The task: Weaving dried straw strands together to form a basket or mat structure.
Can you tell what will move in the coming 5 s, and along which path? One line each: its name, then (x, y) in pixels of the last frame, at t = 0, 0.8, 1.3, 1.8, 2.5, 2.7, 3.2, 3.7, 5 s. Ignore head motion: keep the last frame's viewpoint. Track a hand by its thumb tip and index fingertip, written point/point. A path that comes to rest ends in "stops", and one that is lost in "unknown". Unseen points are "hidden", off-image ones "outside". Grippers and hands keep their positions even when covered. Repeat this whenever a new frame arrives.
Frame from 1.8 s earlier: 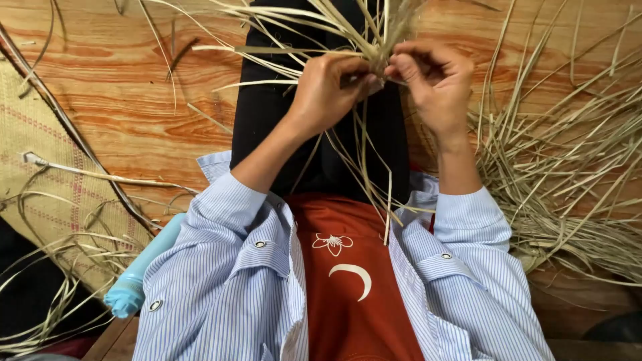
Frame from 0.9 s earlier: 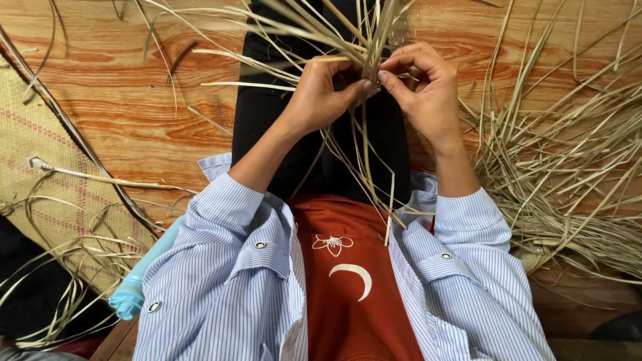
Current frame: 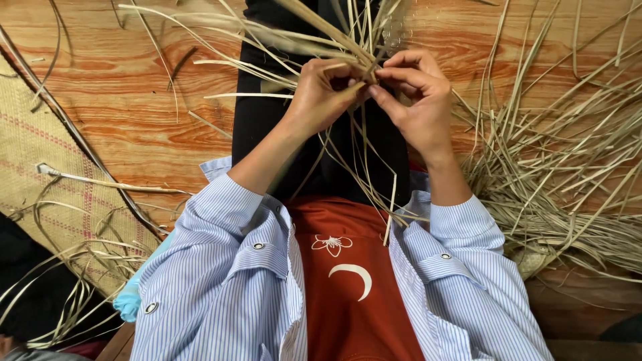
partly woven straw piece with long loose strands: (368, 70) (372, 76) (373, 66) (372, 65) (371, 74) (378, 80) (383, 93) (395, 114) (389, 129)
left hand: (370, 92)/(370, 86) (370, 85)/(370, 83) (371, 92)/(374, 83) (368, 87)/(359, 77) (374, 92)/(367, 90) (373, 102)/(367, 101) (370, 102)/(371, 97) (380, 125)/(377, 128) (371, 133)/(367, 137)
right hand: (371, 90)/(377, 74) (369, 110)/(371, 108) (384, 81)/(383, 68) (387, 78)/(393, 67) (369, 113)/(383, 78) (364, 108)/(384, 85) (368, 99)/(393, 96) (414, 125)/(426, 101) (392, 134)/(389, 114)

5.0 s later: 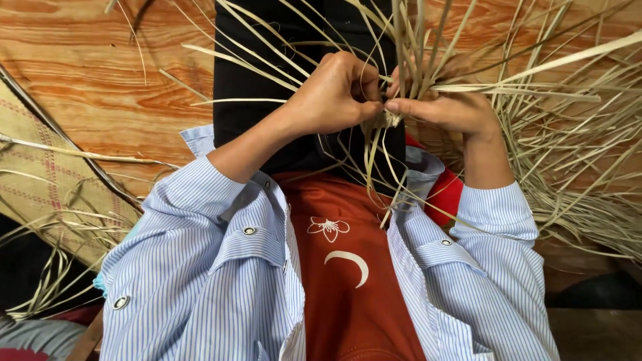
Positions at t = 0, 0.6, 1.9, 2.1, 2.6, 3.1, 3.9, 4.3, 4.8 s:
partly woven straw piece with long loose strands: (393, 102) (398, 89) (397, 99) (402, 101) (402, 94) (404, 97) (398, 99) (403, 95) (406, 93)
left hand: (374, 108)/(369, 113) (380, 103)/(376, 99) (382, 112)/(383, 83) (383, 115)/(399, 73) (385, 116)/(395, 77) (389, 115)/(399, 80) (384, 111)/(384, 81) (396, 114)/(402, 77) (393, 114)/(404, 73)
right hand: (394, 108)/(392, 84) (453, 100)/(477, 100) (386, 135)/(391, 121) (393, 120)/(395, 121) (405, 104)/(409, 99) (416, 92)/(423, 92) (387, 134)/(391, 122) (405, 102)/(413, 97) (401, 117)/(405, 105)

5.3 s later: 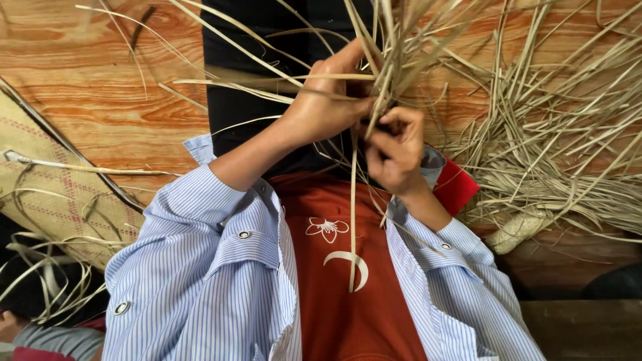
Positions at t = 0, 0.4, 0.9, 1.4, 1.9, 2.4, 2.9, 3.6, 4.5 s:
partly woven straw piece with long loose strands: (385, 92) (375, 83) (448, 30) (398, 92) (390, 96) (391, 90) (388, 90) (396, 82) (392, 93)
left hand: (374, 105)/(381, 65) (370, 90)/(369, 50) (435, 41)/(424, 32) (385, 105)/(398, 76) (380, 111)/(412, 50) (380, 104)/(412, 37) (387, 107)/(385, 97) (384, 97)/(373, 94) (375, 99)/(373, 97)
right hand: (365, 134)/(362, 131) (377, 187)/(356, 185) (515, 166)/(508, 146) (414, 114)/(420, 101) (398, 102)/(401, 92) (397, 105)/(398, 93) (392, 102)/(390, 89) (393, 84)/(402, 78) (378, 104)/(390, 108)

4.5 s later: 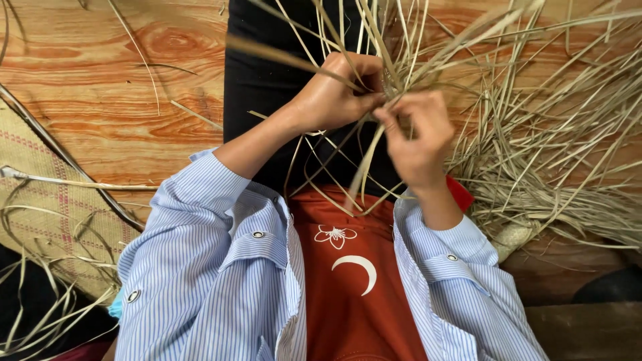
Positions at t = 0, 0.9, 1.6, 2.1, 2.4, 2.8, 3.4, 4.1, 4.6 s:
left hand: (375, 102)/(374, 99) (378, 109)/(378, 97) (382, 116)/(393, 101) (382, 112)/(382, 95) (381, 109)/(377, 90) (387, 111)/(379, 97) (388, 111)/(386, 101) (380, 111)/(377, 95) (382, 108)/(384, 96)
right hand: (378, 107)/(389, 111) (371, 124)/(380, 122) (394, 105)/(398, 111) (393, 115)/(410, 107) (390, 115)/(397, 107) (392, 116)/(400, 112) (415, 112)/(423, 108) (391, 110)/(398, 109) (395, 108)/(400, 102)

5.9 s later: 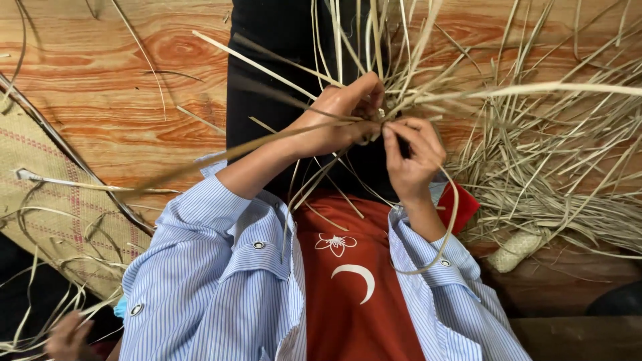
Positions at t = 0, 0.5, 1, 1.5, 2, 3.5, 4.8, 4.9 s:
partly woven straw piece with long loose strands: (379, 118) (385, 114) (388, 109) (386, 107) stops
left hand: (378, 130)/(380, 105) (376, 125)/(378, 102) (374, 121)/(377, 93) (373, 120)/(377, 91) (379, 122)/(381, 88) (376, 109)/(386, 113) (374, 118)/(382, 87) (374, 119)/(378, 90)
right hand: (386, 125)/(387, 125) (400, 111)/(401, 109) (396, 122)/(403, 109) (389, 122)/(395, 115) (394, 119)/(396, 106) (392, 99)/(394, 103) (389, 122)/(389, 114) (386, 127)/(390, 117)

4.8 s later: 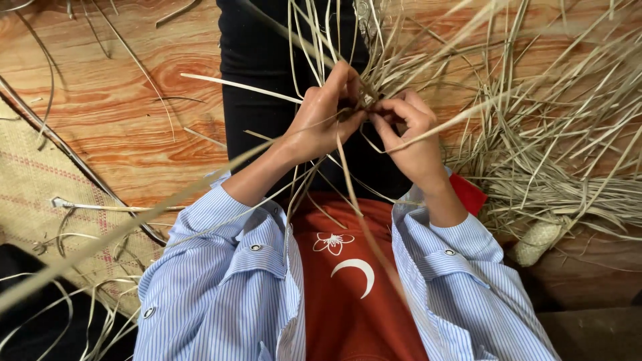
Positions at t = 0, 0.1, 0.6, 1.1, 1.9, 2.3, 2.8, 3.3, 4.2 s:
partly woven straw piece with long loose strands: (367, 100) (367, 103) (362, 100) (368, 103) (353, 108) (356, 110) (358, 113) (356, 114) (364, 112)
left hand: (357, 117)/(358, 86) (358, 118)/(355, 89) (366, 125)/(370, 113) (360, 131)/(369, 126) (343, 117)/(346, 114) (343, 122)/(344, 123) (352, 118)/(352, 120) (350, 118)/(348, 111) (355, 121)/(345, 105)
right hand: (375, 119)/(375, 111) (374, 124)/(376, 115) (357, 136)/(351, 129) (359, 57)/(370, 29) (362, 111)/(363, 110) (366, 108)/(370, 106) (360, 134)/(360, 136) (347, 151)/(344, 148) (355, 135)/(363, 130)

